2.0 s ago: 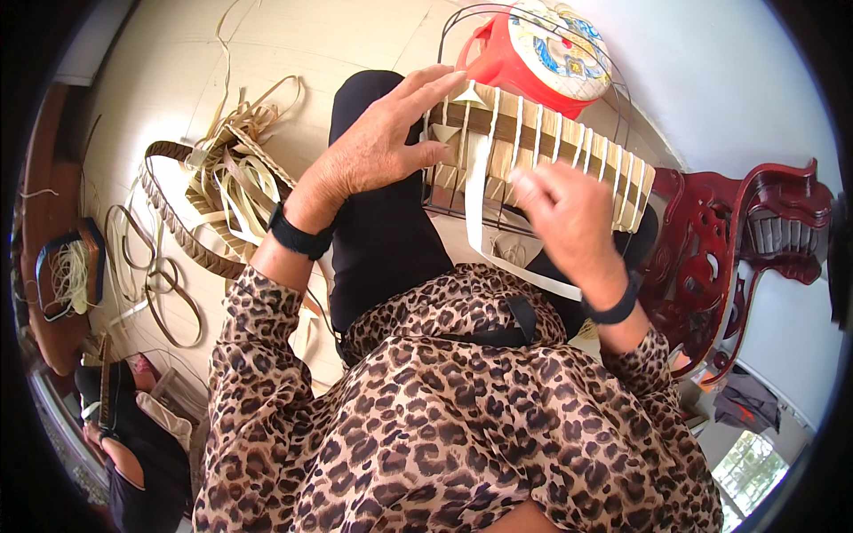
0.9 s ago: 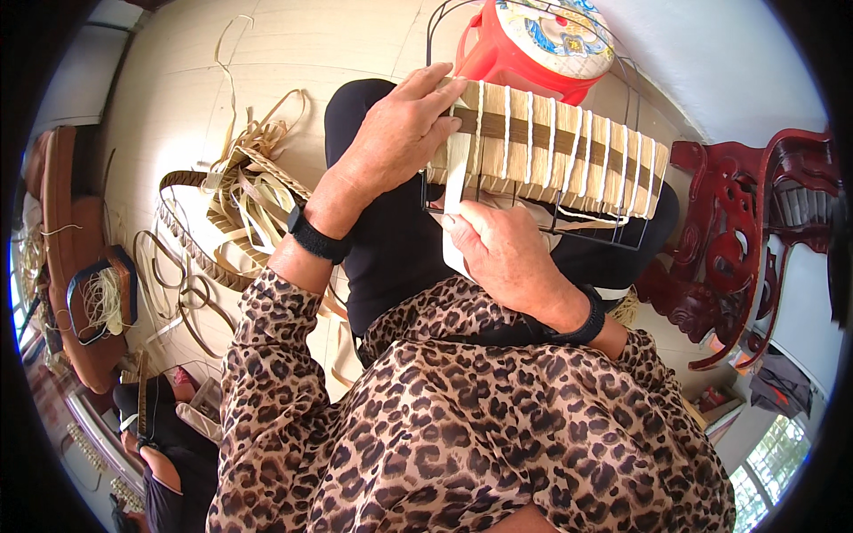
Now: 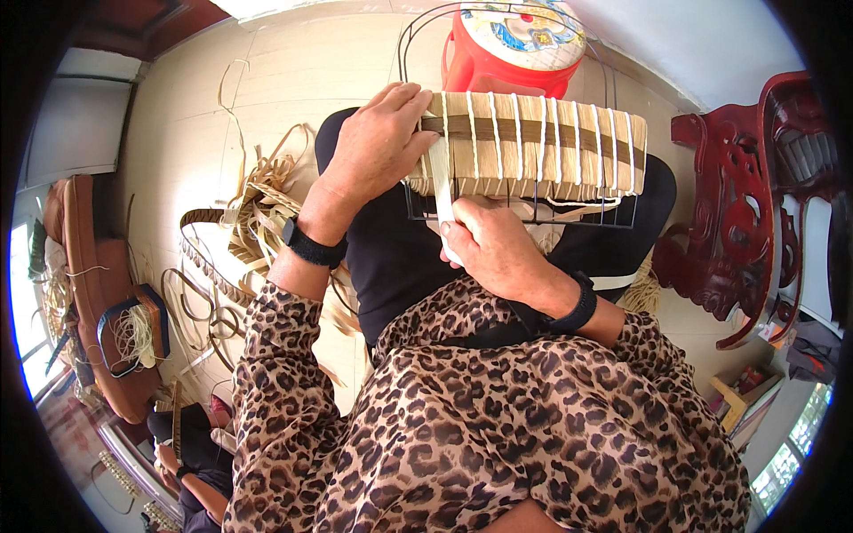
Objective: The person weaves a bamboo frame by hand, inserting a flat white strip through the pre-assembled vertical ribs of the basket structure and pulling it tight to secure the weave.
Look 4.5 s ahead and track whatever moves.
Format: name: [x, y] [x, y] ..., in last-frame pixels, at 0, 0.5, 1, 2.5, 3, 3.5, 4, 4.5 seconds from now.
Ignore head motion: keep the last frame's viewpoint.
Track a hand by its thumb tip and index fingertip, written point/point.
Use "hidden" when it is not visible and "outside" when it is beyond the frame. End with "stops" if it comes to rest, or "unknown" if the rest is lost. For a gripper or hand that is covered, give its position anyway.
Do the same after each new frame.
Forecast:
woven basket with black wire frame: [526, 141] [515, 143] [525, 141] [508, 142] [508, 133] [509, 128] [505, 124] [514, 132]
flat white weaving strip: [444, 200] [457, 214] [445, 210] [524, 253] [613, 158] [527, 177] [541, 161] [526, 149]
left hand: [436, 123]/[439, 81] [400, 139]/[398, 111] [438, 120]/[439, 98] [480, 218]/[492, 195] [486, 203]/[492, 199] [491, 184]/[498, 172] [505, 188]/[525, 158] [513, 165]/[510, 177]
right hand: [454, 212]/[462, 223] [476, 235]/[480, 244] [463, 235]/[468, 250] [567, 254]/[559, 258] [733, 115]/[709, 88] [544, 186]/[514, 151] [547, 162]/[527, 161] [569, 118]/[543, 97]

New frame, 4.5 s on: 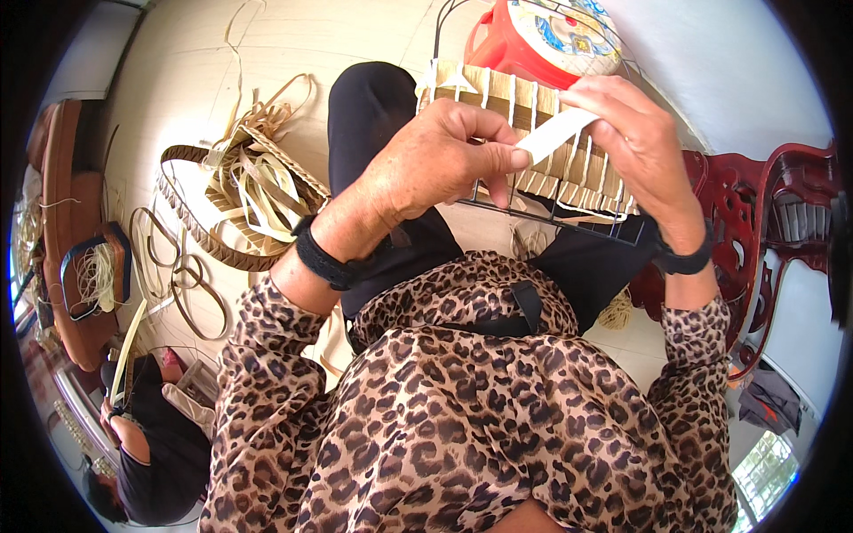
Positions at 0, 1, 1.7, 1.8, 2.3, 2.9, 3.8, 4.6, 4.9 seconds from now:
woven basket with black wire frame: [544, 117] [582, 124] [535, 113] [535, 113] [560, 116] [561, 128] [560, 142] [547, 136] [542, 142]
flat white weaving strip: [552, 136] [508, 96] [526, 144] [524, 143] [507, 101] [508, 121] [522, 177] [507, 175] [501, 179]
left hand: [538, 148]/[531, 159] [514, 103]/[516, 116] [475, 130]/[474, 159] [483, 133]/[478, 161] [511, 96]/[506, 94] [527, 72]/[523, 82] [510, 92]/[488, 112] [496, 165]/[500, 197] [488, 162]/[475, 185]
right hand: [596, 118]/[578, 92] [524, 95]/[510, 107] [550, 121]/[536, 123] [547, 119]/[534, 121] [515, 109]/[493, 116] [519, 127]/[516, 133] [543, 151]/[539, 176] [537, 148]/[533, 166] [528, 155]/[530, 174]

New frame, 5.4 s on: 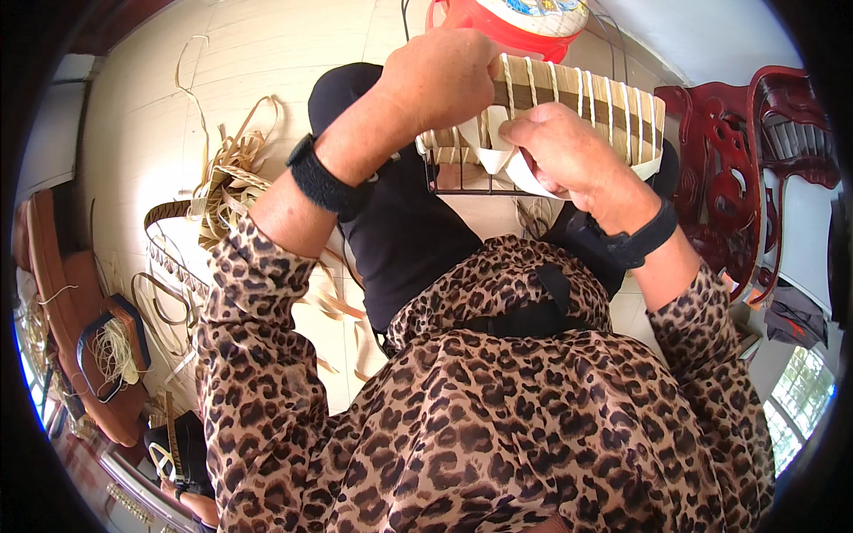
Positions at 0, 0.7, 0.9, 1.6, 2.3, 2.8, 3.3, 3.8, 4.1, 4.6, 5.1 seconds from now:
woven basket with black wire frame: [540, 99] [553, 111] [550, 104] [544, 107] [561, 109] [550, 100] [531, 104] [537, 93] [538, 103] [509, 118] [528, 115]
flat white weaving strip: [504, 160] [514, 181] [515, 173] [517, 177] [515, 191] [504, 180] [510, 187] [498, 164] [481, 164] [472, 68] [479, 33]
left hand: [481, 60]/[491, 63] [495, 98]/[496, 84] [493, 93]/[492, 78] [488, 93]/[489, 82] [502, 112]/[503, 111] [488, 98]/[485, 97] [482, 109]/[478, 103] [470, 54]/[470, 54] [474, 60]/[471, 64] [467, 47]/[467, 48] [470, 28]/[472, 29]
right hand: [518, 122]/[521, 150] [516, 130]/[521, 160] [516, 124]/[521, 154] [519, 126]/[523, 158] [510, 135]/[509, 158] [502, 121]/[507, 134] [513, 135]/[524, 154] [506, 110]/[515, 128] [516, 133]/[528, 147] [517, 90]/[532, 97] [484, 38]/[478, 35]

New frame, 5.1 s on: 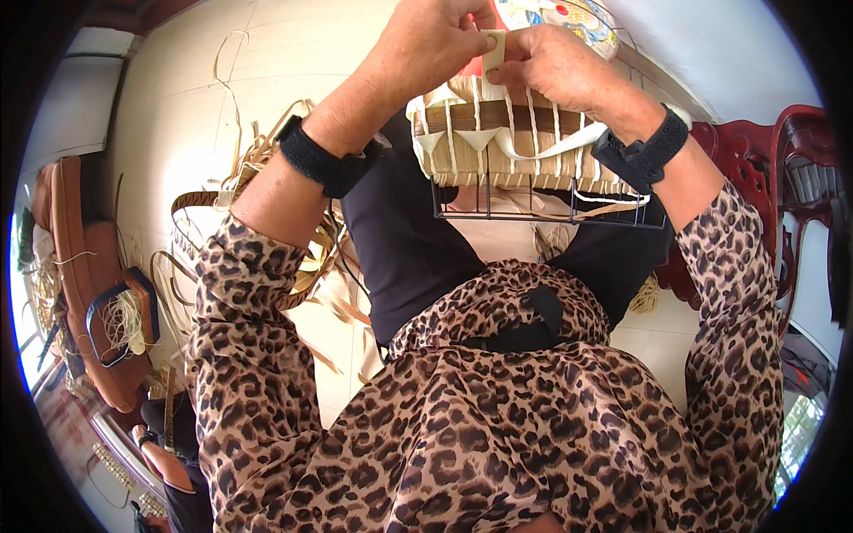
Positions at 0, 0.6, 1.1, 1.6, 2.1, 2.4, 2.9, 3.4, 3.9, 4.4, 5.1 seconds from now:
woven basket with black wire frame: [536, 139] [530, 139] [540, 133] [543, 136] [544, 132] [542, 133] [541, 130] [555, 137] stops
flat white weaving strip: [494, 56] [494, 62] [485, 59] [489, 62] [480, 57] [480, 50] [530, 150] [535, 178] [533, 177] [501, 63] [503, 64]
left hand: [484, 52]/[487, 52] [486, 82]/[489, 70] [484, 36]/[491, 47] [490, 46]/[495, 50] [471, 20]/[482, 13] [491, 48]/[492, 50] [497, 69]/[509, 66] [516, 79]/[524, 74] [468, 12]/[473, 24] outside outside
right hand: [499, 61]/[496, 56] [501, 52]/[501, 51] [509, 35]/[501, 34] [508, 31]/[503, 34] [496, 51]/[499, 53] [496, 22]/[497, 26] [545, 144]/[565, 139] [554, 173]/[541, 199] [541, 195]/[555, 217] [508, 38]/[502, 33] outside

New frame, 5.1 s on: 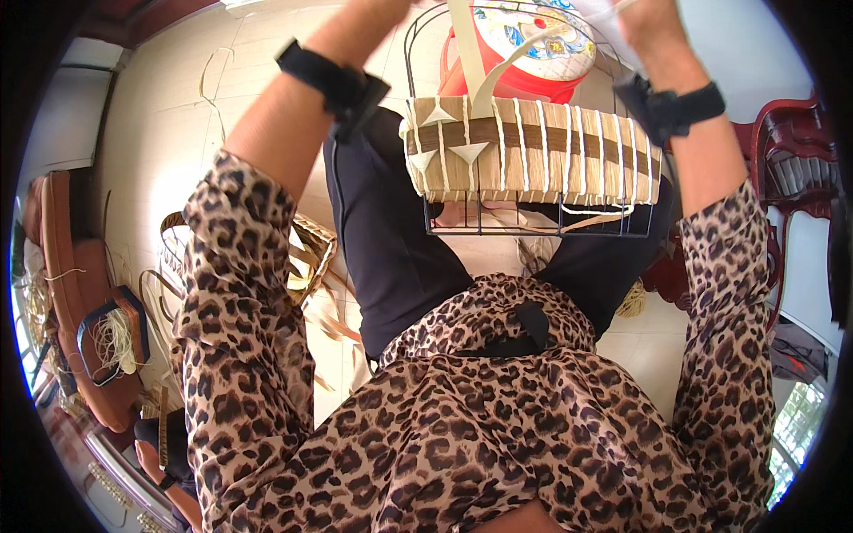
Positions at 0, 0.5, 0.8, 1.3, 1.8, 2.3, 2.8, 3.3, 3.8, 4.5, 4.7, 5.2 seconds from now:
woven basket with black wire frame: [533, 149] [514, 153] [518, 159] [516, 159] [509, 159] [510, 161] [509, 156] [517, 161] [519, 161] stops
flat white weaving strip: [480, 80] [485, 80] [476, 66] [475, 61] [477, 63] [463, 69] [449, 62] [443, 66] [452, 64] [472, 71] [482, 54] [512, 17]
left hand: outside [399, 21]/[397, 6] [462, 151]/[448, 90] [470, 153]/[461, 107] [446, 146]/[445, 125] [458, 150]/[458, 130] [460, 48]/[459, 45] [446, 46]/[448, 49] [464, 40]/[460, 43] [479, 39]/[480, 44] [491, 47]/[492, 51] [476, 33]/[475, 30]
right hand: outside [469, 96]/[466, 94] [466, 85]/[479, 87] [466, 84]/[477, 86] [478, 48]/[467, 52] [463, 55]/[462, 64] [465, 65]/[468, 70] [496, 120]/[487, 93] [491, 124]/[490, 92] [518, 35]/[514, 15] [517, 32]/[506, 1] [559, 46]/[570, 53]

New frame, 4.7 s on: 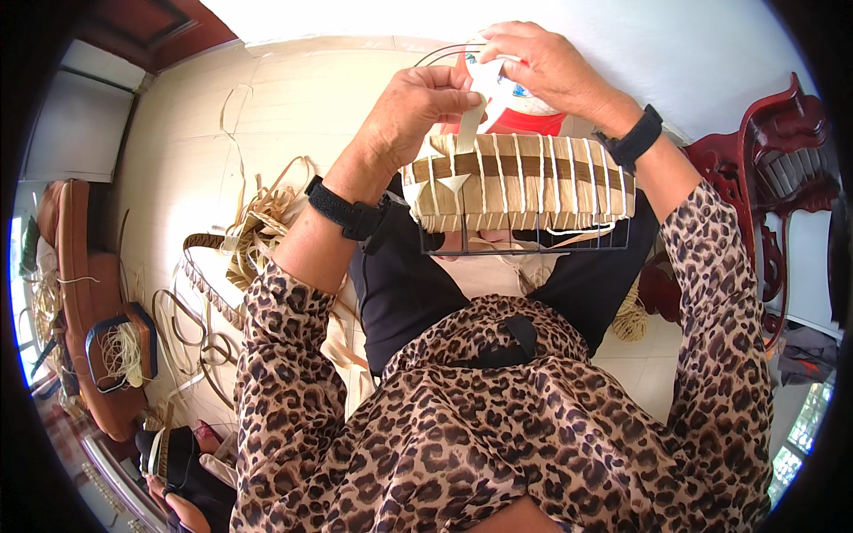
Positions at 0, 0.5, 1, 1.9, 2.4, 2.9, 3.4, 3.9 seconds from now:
woven basket with black wire frame: [517, 179] [519, 180] [509, 178] [516, 178] [518, 180] [515, 180] [520, 182] [520, 196]
flat white weaving strip: [480, 88] [504, 52] [539, 135] [498, 148] [495, 156] [489, 166] [496, 160] [479, 173]
left hand: [487, 81]/[488, 84] [474, 69]/[474, 66] [467, 62]/[479, 65] [476, 65]/[477, 61] [500, 173]/[495, 197] [491, 167]/[493, 190] [490, 164]/[481, 188] [480, 162]/[490, 185]
right hand: [511, 66]/[501, 38] [543, 76]/[555, 82] [545, 105]/[542, 125] [515, 143]/[522, 161] [515, 146]/[507, 160] [512, 151]/[514, 170] [514, 208]/[508, 173] [501, 164]/[494, 157]

